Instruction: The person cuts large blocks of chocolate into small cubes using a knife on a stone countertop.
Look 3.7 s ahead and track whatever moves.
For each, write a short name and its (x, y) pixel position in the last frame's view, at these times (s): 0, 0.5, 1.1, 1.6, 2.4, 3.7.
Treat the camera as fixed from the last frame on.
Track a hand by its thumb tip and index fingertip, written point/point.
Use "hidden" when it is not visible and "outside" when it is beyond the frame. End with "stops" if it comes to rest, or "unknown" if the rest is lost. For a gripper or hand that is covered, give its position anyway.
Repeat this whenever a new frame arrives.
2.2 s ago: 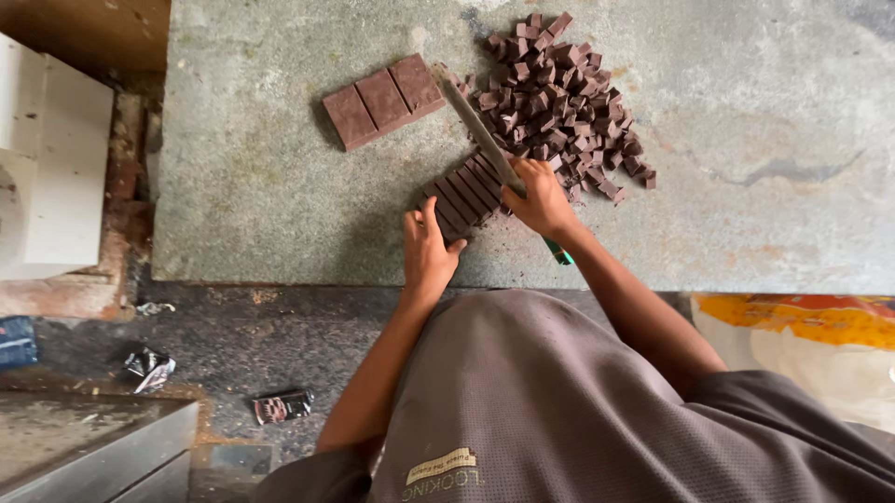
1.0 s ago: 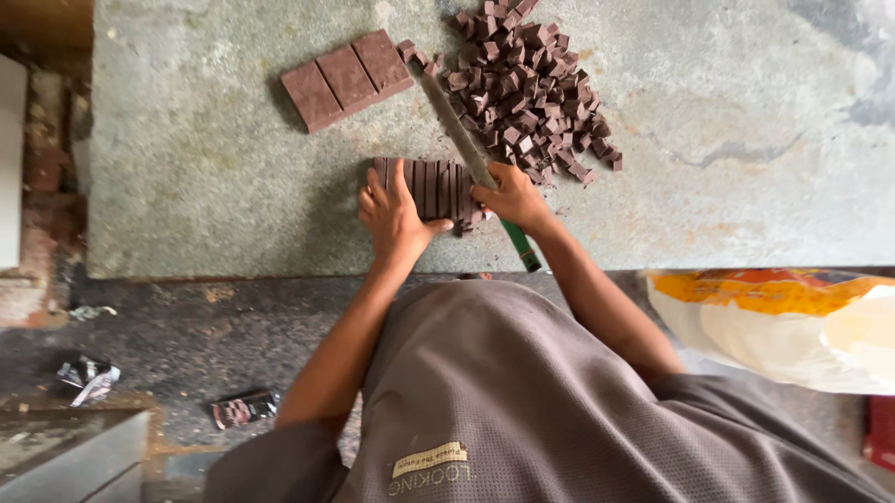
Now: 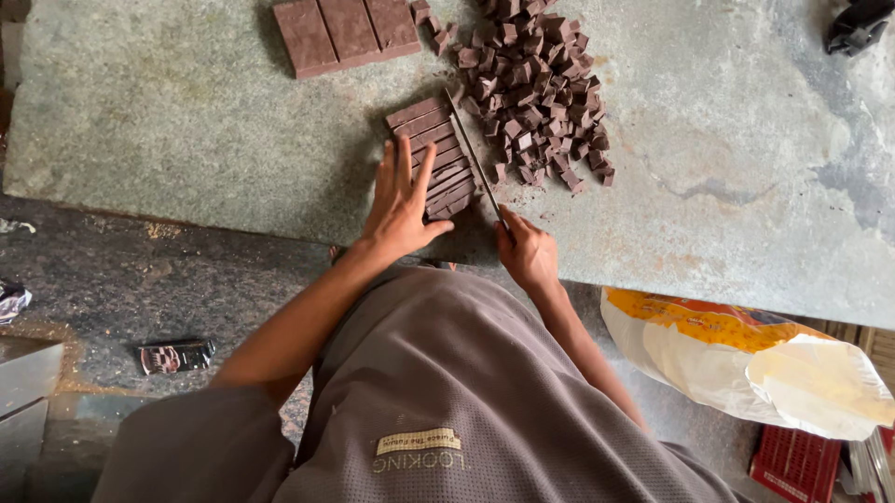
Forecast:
long knife with green handle: (491, 196) (476, 190) (464, 188) (458, 190) (455, 182) (453, 178)
left hand: (452, 234)/(426, 142) (439, 221)/(406, 124) (416, 95)/(397, 72) (428, 83)/(415, 93) (424, 77)/(412, 89) (421, 74)/(412, 87)
right hand: (501, 223)/(503, 205) (481, 225)/(481, 208) (471, 218)/(474, 193) (466, 241)/(476, 210) (462, 238)/(472, 211) (458, 233)/(466, 192)

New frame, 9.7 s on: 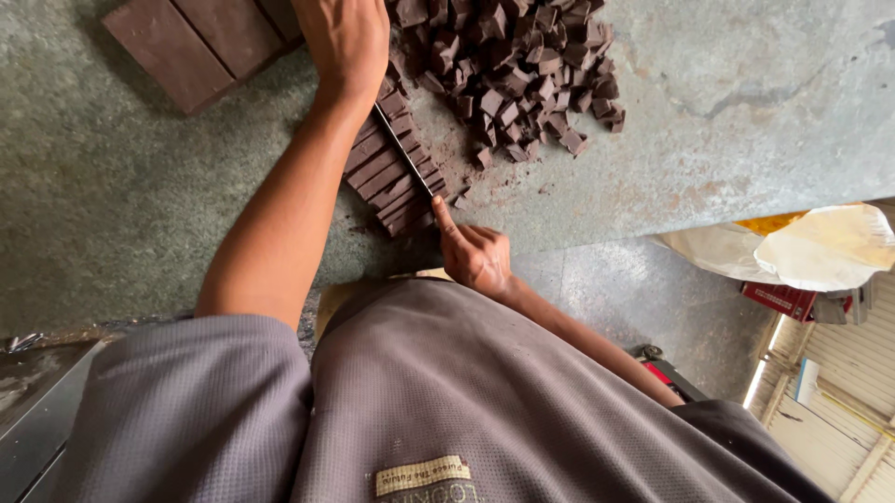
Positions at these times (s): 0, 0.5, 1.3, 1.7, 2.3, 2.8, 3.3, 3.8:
long knife with green handle: (422, 182) (420, 183) (418, 192) (433, 209) (429, 194) (436, 182) (447, 197) (428, 209)
right hand: (448, 229)/(439, 196) (447, 232)/(444, 196) (439, 246)/(438, 210) (449, 251)/(449, 217) (452, 238)/(446, 200) (469, 219)/(463, 181) (472, 233)/(468, 199) (448, 245)/(446, 217)

